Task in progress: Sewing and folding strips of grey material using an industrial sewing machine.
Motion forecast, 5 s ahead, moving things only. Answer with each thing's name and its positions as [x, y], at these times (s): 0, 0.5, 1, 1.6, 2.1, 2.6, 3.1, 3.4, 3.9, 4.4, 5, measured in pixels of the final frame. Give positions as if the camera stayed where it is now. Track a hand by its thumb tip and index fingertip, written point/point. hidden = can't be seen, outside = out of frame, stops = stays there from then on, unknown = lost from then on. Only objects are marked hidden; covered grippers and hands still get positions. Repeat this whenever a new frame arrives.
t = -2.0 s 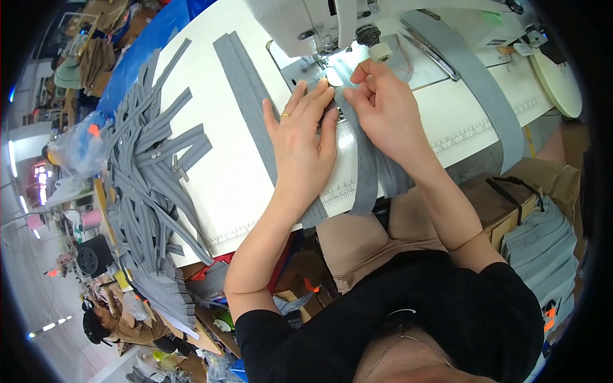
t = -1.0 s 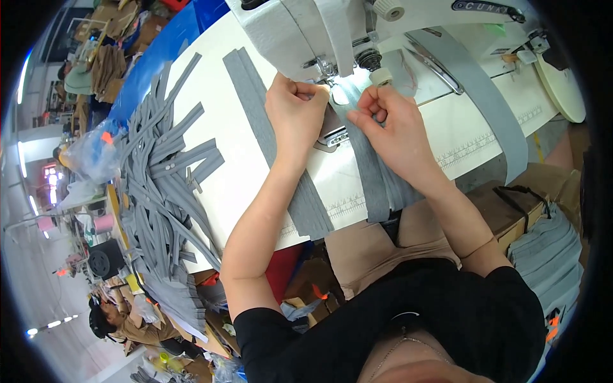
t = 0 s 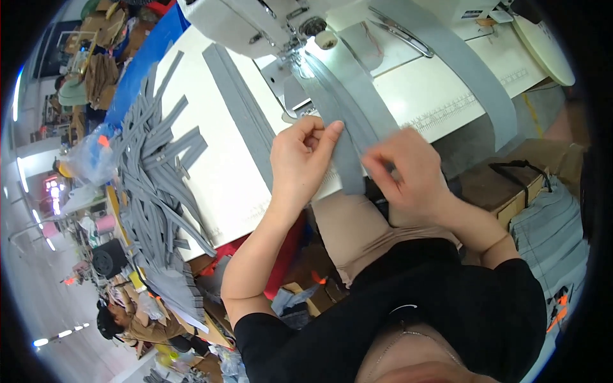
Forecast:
narrow grey fabric strip: [338, 134] [314, 141] [315, 160] [344, 148] [360, 178] [367, 192] [342, 171] [328, 175] [330, 167] [331, 135] [334, 135]
grey zipper with metal sliders: [356, 120] [356, 129] [352, 142] [365, 149] [382, 180] [386, 196] [374, 189] [369, 174] [366, 168] stops
wide light grey fabric panel: [372, 105] [372, 105] [372, 105] [372, 105] [372, 105] [395, 156] [388, 158] [384, 151] [379, 145] [374, 145] [380, 143]
left hand: [332, 123]/[322, 133] [302, 128]/[312, 133] [306, 156]/[311, 156] [369, 188]/[362, 173] [380, 197]/[382, 192] [398, 224]/[394, 217] [356, 197]/[373, 182] [357, 174]/[363, 178] [347, 212]/[352, 204] [302, 100]/[305, 88] [305, 100]/[310, 86]
right hand: [367, 160]/[374, 146] [378, 191]/[386, 181] [374, 198]/[382, 195] [381, 196]/[384, 197] [397, 219]/[400, 203] [408, 242]/[413, 229] [410, 259]/[404, 255] [406, 263]/[400, 259] [402, 255]/[397, 252] [396, 258]/[390, 256] [398, 252]/[391, 250]

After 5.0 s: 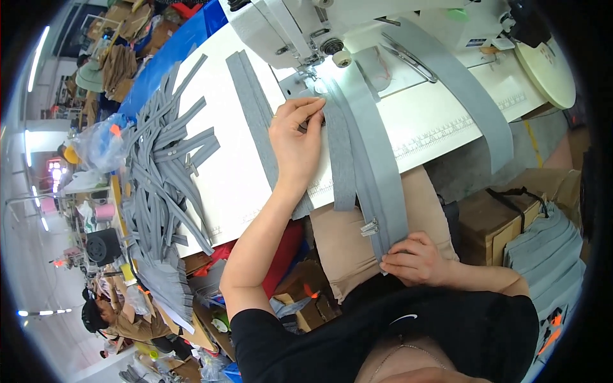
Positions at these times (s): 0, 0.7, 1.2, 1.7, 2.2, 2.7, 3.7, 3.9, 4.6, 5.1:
narrow grey fabric strip: [340, 148] [339, 150] [334, 148] [333, 133] [334, 134] [336, 132] [333, 111] [334, 113] [333, 108] [334, 107]
grey zipper with metal sliders: [365, 182] [361, 170] [353, 153] [350, 141] [352, 142] [357, 138] [343, 106] [344, 106] [351, 121] [352, 122]
wide light grey fabric panel: [382, 163] [379, 154] [373, 142] [368, 123] [368, 122] [371, 115] [360, 93] [360, 92] [373, 118] [375, 119]
left hand: [316, 114]/[322, 101] [317, 114]/[322, 101] [318, 115]/[321, 104] [322, 120]/[323, 104] [323, 122]/[318, 102] [320, 114]/[328, 101] [320, 117]/[329, 99] [322, 121]/[333, 100] [326, 128]/[345, 109] [328, 130]/[346, 110]
right hand: [392, 267]/[385, 264] [386, 246]/[380, 242] [374, 217]/[371, 213] [364, 185]/[359, 178] [366, 187]/[359, 175] [375, 176]/[370, 167] [354, 134]/[351, 129] [353, 130]/[353, 122] [347, 99]/[343, 85] [347, 82]/[351, 78]

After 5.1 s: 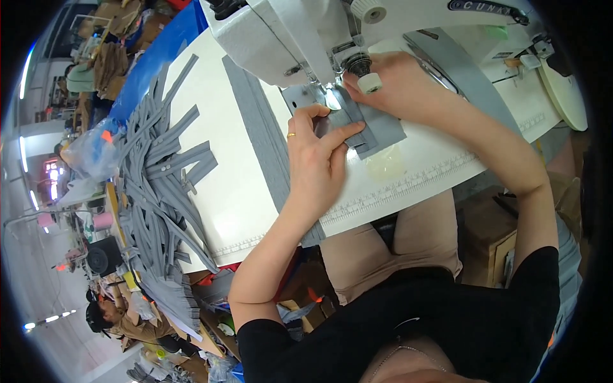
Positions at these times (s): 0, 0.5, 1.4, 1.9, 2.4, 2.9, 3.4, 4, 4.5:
wide light grey fabric panel: [471, 79] [471, 79] [471, 79] [462, 69] [465, 73] [428, 206] [402, 203] [365, 238] [321, 246]
grey zipper with metal sliders: hidden hidden hidden hidden hidden hidden hidden [181, 210] [225, 190]
left hand: [337, 147]/[358, 127] [326, 134]/[333, 121] [337, 131]/[336, 116] [336, 130]/[335, 117] [393, 141]/[391, 136] [430, 208]/[428, 196] [186, 197]/[182, 204] [174, 211]/[178, 206] [262, 194]/[262, 203]
right hand: [359, 91]/[364, 86] [376, 111]/[362, 103] [386, 110]/[366, 100] [481, 91]/[485, 93] [477, 107]/[484, 104] [429, 194]/[433, 163] [420, 183]/[422, 180] [374, 235]/[377, 226] [318, 231]/[323, 222]

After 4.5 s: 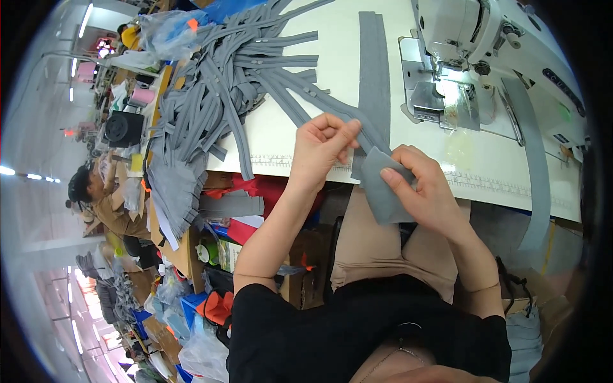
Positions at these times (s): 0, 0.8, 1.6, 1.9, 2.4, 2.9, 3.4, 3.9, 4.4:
wide light grey fabric panel: [385, 190] [419, 213] [476, 229] [483, 201] [481, 190] [465, 176] stops
grey zipper with metal sliders: [321, 101] [315, 96] [468, 189] [468, 203] [463, 187] [448, 165] [443, 160] stops
left hand: [352, 122]/[345, 131] [315, 118]/[335, 109] [453, 192]/[446, 187] [462, 171]/[462, 158] [457, 162]/[457, 147] [442, 139]/[435, 115] [427, 118]/[429, 98] [408, 59]/[417, 40] [383, 47]/[383, 28]
right hand: [386, 177]/[392, 173] [433, 197]/[431, 197] [476, 182]/[482, 167] [478, 172]/[482, 158] [478, 157]/[480, 142] [456, 126]/[466, 129] [444, 100]/[453, 97] [442, 84]/[451, 86] [439, 82]/[452, 86]

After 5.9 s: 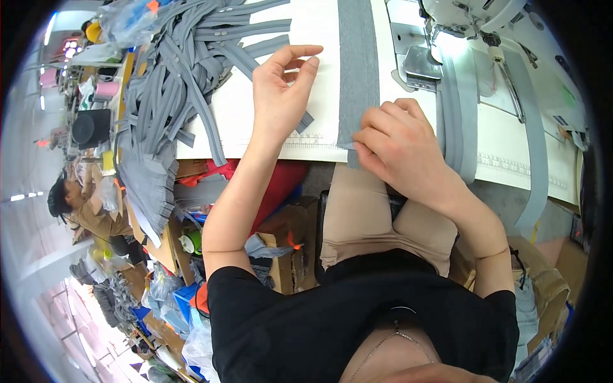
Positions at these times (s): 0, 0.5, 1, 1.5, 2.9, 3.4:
narrow grey fabric strip: [359, 77] [366, 84] [362, 82] [378, 71] [417, 130] [416, 148]
left hand: [315, 61]/[320, 54] [365, 104]/[347, 77] [356, 92]/[345, 69] [380, 75]/[375, 76] [428, 110]/[424, 112] [438, 113]/[438, 107]
right hand: [364, 148]/[371, 142] [370, 176]/[365, 170] [368, 178]/[365, 167] [389, 111]/[392, 97] [441, 134]/[456, 125] [442, 124]/[442, 119]

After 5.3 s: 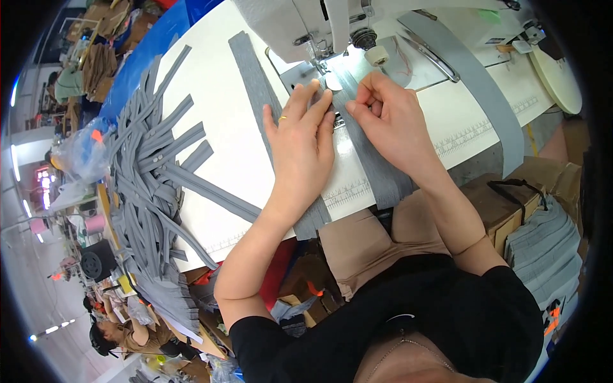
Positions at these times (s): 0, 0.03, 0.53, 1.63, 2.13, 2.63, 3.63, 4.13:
wide light grey fabric panel: [407, 184] [407, 183] [407, 184] [377, 80] [394, 127] [400, 138] [414, 187] [418, 198]
grey zipper with metal sliders: [391, 180] [391, 179] [393, 180] [358, 94] [373, 142] [380, 165] [401, 204] [405, 211]
narrow grey fabric strip: [370, 161] [370, 160] [368, 156] [364, 158] [337, 161] [359, 193] [383, 203] [387, 209]
left hand: [331, 117]/[329, 97] [328, 114]/[327, 96] [315, 82]/[306, 76] [339, 117]/[324, 125] [325, 164]/[336, 167] [346, 210]/[366, 202] [398, 234]/[403, 225] [401, 241]/[406, 234]
right hand: [351, 106]/[362, 106] [351, 105]/[363, 106] [350, 107]/[365, 106] [364, 123]/[377, 115] [392, 201]/[402, 197] [396, 220]/[409, 216] [416, 247]/[417, 245] [421, 253]/[430, 248]

